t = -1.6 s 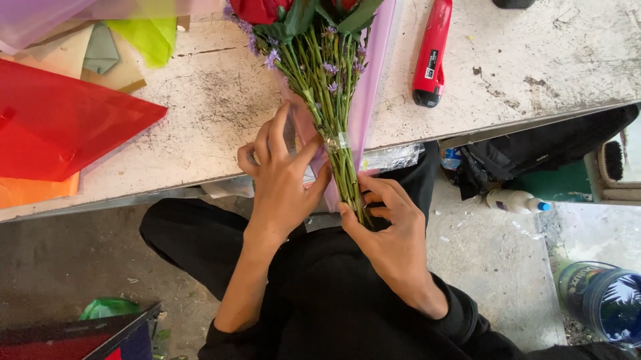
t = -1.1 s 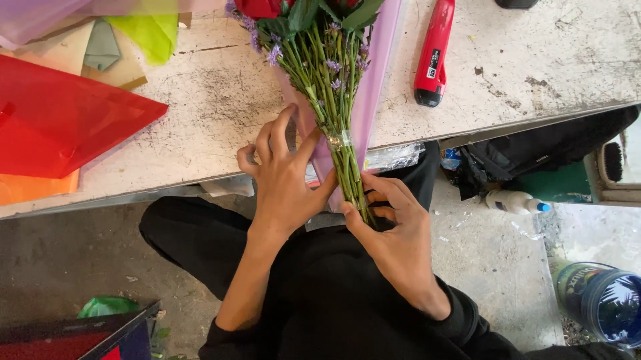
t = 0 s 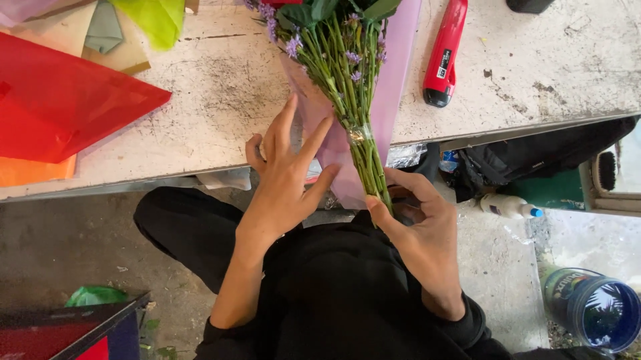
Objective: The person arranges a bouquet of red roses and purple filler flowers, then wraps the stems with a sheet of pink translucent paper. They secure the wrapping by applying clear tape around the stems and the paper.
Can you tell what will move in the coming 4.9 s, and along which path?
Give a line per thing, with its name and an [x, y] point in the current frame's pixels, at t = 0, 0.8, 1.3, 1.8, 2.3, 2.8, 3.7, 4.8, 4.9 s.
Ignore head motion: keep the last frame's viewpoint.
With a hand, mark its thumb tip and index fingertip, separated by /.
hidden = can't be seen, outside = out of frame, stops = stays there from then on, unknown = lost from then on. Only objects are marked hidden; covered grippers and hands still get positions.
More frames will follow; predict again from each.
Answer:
left hand: [337, 164]/[334, 119] [324, 162]/[317, 113] [309, 179]/[313, 167] [322, 166]/[305, 159] [326, 155]/[314, 148] [341, 151]/[319, 123] [338, 161]/[345, 147] [341, 158]/[335, 156] [345, 163]/[339, 161]

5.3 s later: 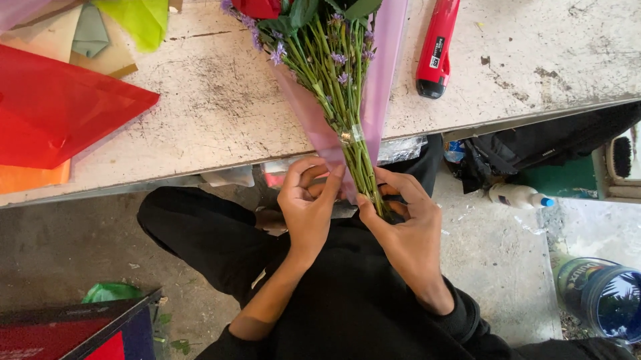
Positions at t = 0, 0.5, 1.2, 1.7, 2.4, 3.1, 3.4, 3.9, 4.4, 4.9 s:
bouquet of red roses and purple flowers: [330, 63] [328, 66] [330, 67] [329, 66] [332, 66] [338, 70] stops
pink translucent wrapping sheet: [319, 112] [317, 114] [319, 114] [320, 113] [380, 70] [391, 74] [398, 70] stops
left hand: [340, 170]/[323, 161] [346, 173]/[330, 161] [342, 177]/[341, 162] [345, 159]/[352, 161] [349, 142]/[364, 147] [370, 142]/[376, 157] [397, 127]/[397, 150] [401, 123]/[400, 135] [395, 146]/[408, 138] [392, 138]/[406, 143]
right hand: [360, 197]/[371, 169] [360, 200]/[374, 168] [366, 196]/[375, 163] [364, 196]/[374, 165] [376, 198]/[380, 169] [399, 193]/[409, 169] [404, 185]/[429, 159] [417, 170]/[436, 152] stops

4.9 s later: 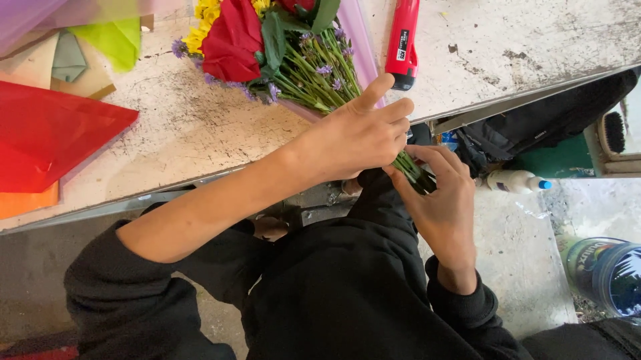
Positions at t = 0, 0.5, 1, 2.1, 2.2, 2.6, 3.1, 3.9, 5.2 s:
bouquet of red roses and purple flowers: [309, 70] [310, 68] [313, 71] [313, 68] [313, 68] [313, 70] [313, 69] [308, 73] [400, 32]
pink translucent wrapping sheet: [365, 64] [366, 62] [366, 68] [366, 65] [366, 65] [365, 67] [366, 67] [371, 86] [371, 104]
left hand: [368, 134]/[381, 138] [369, 127]/[377, 138] [369, 128]/[377, 140] [370, 128]/[377, 143] [371, 129]/[378, 144] [373, 128]/[376, 145] [377, 130]/[382, 144] [348, 165]/[349, 163] [364, 136]/[346, 53]
right hand: [394, 162]/[408, 144] [392, 166]/[405, 148] [390, 172]/[404, 151] [394, 171]/[406, 151] [394, 170]/[406, 151] [393, 171]/[405, 151] [391, 172]/[405, 151] [370, 171]/[393, 144] [440, 168]/[445, 159]

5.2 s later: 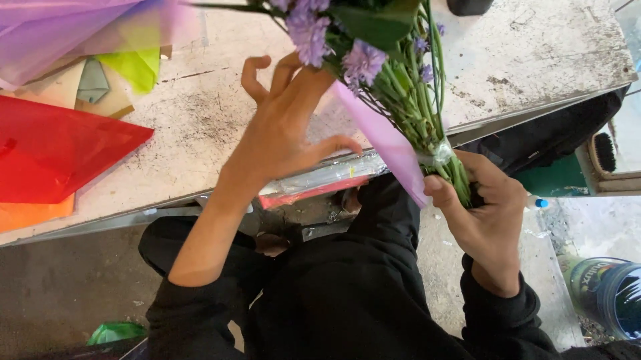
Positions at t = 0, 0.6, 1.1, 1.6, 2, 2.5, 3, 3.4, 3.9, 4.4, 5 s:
bouquet of red roses and purple flowers: [391, 60] [455, 51] [435, 53] [404, 54] [358, 55] [332, 62] [329, 68] [335, 70] [338, 69] [323, 69] [305, 77]
pink translucent wrapping sheet: [366, 120] [279, 100] [181, 74] [94, 51] [110, 68] stops
left hand: [361, 150]/[344, 77] [258, 126]/[255, 137] unknown
right hand: [429, 178]/[435, 171] [457, 157]/[444, 166] [438, 158]/[426, 159] [411, 168]/[400, 170] [386, 175]/[370, 179] [360, 182]/[344, 192] [354, 190]/[339, 199] [355, 193]/[344, 211] [357, 190]/[343, 209] [349, 188]/[328, 196] [341, 202]/[330, 215]

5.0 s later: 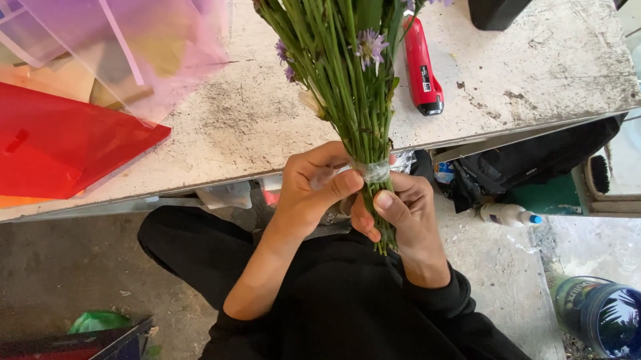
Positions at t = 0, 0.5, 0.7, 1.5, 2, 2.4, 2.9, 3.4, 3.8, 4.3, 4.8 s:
bouquet of red roses and purple flowers: [349, 68] [347, 69] [340, 72] [359, 71] [370, 73] [398, 70] [396, 62] [519, 57] [428, 69] [336, 73] [346, 71]
pale yellow translucent sheet: hidden hidden hidden hidden hidden hidden hidden outside [339, 72] [325, 118] [331, 118]
left hand: [362, 179]/[376, 159] [355, 185]/[375, 159] [353, 172]/[363, 171] [359, 175]/[355, 168] [278, 157]/[306, 185] [266, 204]/[264, 196] [293, 102]/[296, 91] [374, 64]/[354, 37] [371, 164]/[355, 142] [327, 191]/[349, 175] [330, 161]/[339, 178]
right hand: [375, 194]/[357, 208] [370, 199]/[350, 201] [374, 201]/[352, 203] [388, 193]/[360, 196] [401, 200]/[368, 201] [423, 193]/[398, 199] [408, 179]/[401, 182] [475, 179]/[456, 199] [422, 185]/[425, 177] [360, 177]/[372, 166] [361, 178]/[381, 168]

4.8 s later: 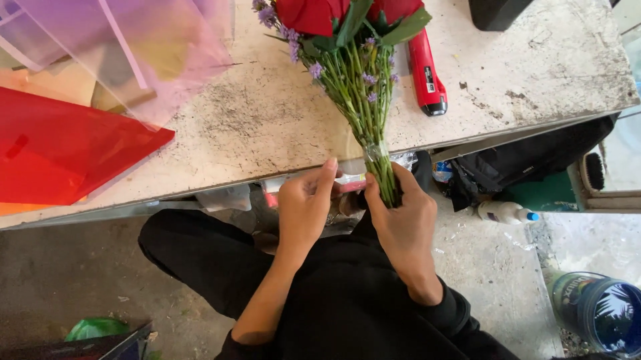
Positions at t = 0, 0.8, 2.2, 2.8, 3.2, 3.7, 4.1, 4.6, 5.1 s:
bouquet of red roses and purple flowers: [353, 72] [388, 66] [415, 70] [409, 76] [381, 82] [359, 88] [355, 90] [354, 95] [349, 96]
pale yellow translucent sheet: [339, 120] [336, 100] [341, 98] [341, 98] [333, 107] [332, 126] [330, 127] [331, 132] [333, 136]
left hand: [337, 162]/[346, 179] [346, 174]/[360, 189] [283, 220]/[287, 215] [315, 209]/[314, 211] [349, 166]/[362, 193] [356, 170]/[372, 188] [349, 170]/[364, 184] [346, 168]/[360, 183] [342, 165]/[339, 201]
right hand: [368, 179]/[388, 169] [391, 181]/[406, 169] [410, 186]/[427, 169] [407, 188]/[423, 172] [386, 198]/[404, 186] [372, 193]/[388, 182] [370, 200]/[384, 186] [367, 205]/[382, 191] [360, 207]/[376, 192]

